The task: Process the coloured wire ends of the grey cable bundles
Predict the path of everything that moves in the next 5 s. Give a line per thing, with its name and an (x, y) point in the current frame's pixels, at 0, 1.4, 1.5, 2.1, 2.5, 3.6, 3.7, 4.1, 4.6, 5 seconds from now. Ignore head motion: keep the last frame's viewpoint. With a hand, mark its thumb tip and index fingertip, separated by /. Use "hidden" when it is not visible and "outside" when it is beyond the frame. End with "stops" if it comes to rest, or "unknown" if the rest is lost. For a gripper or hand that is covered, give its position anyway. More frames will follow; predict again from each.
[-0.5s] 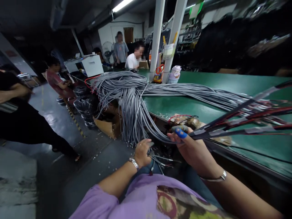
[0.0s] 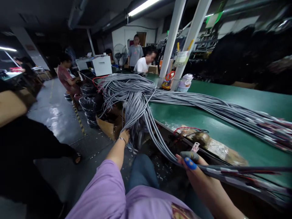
bunch of grey cables with coloured wire ends: (194, 167) (165, 149) (160, 148) (135, 152) (143, 150) (139, 138) (143, 139) (159, 140) (151, 143) (111, 140)
left hand: (131, 139)/(132, 136) (183, 158)/(182, 155) (181, 156)/(180, 153) (136, 148)/(139, 141) (154, 153)/(153, 139) (133, 124)/(138, 129) (138, 125)/(143, 129) (177, 142)/(170, 136) (163, 145)/(160, 139) (106, 129)/(106, 135)
right hand: (186, 158)/(182, 156) (160, 154)/(156, 152) (158, 159)/(155, 153) (172, 159)/(165, 153) (155, 163)/(153, 161) (168, 158)/(164, 156) (165, 161)/(163, 158) (168, 155)/(167, 154) (174, 158)/(171, 158) (175, 167)/(170, 165)

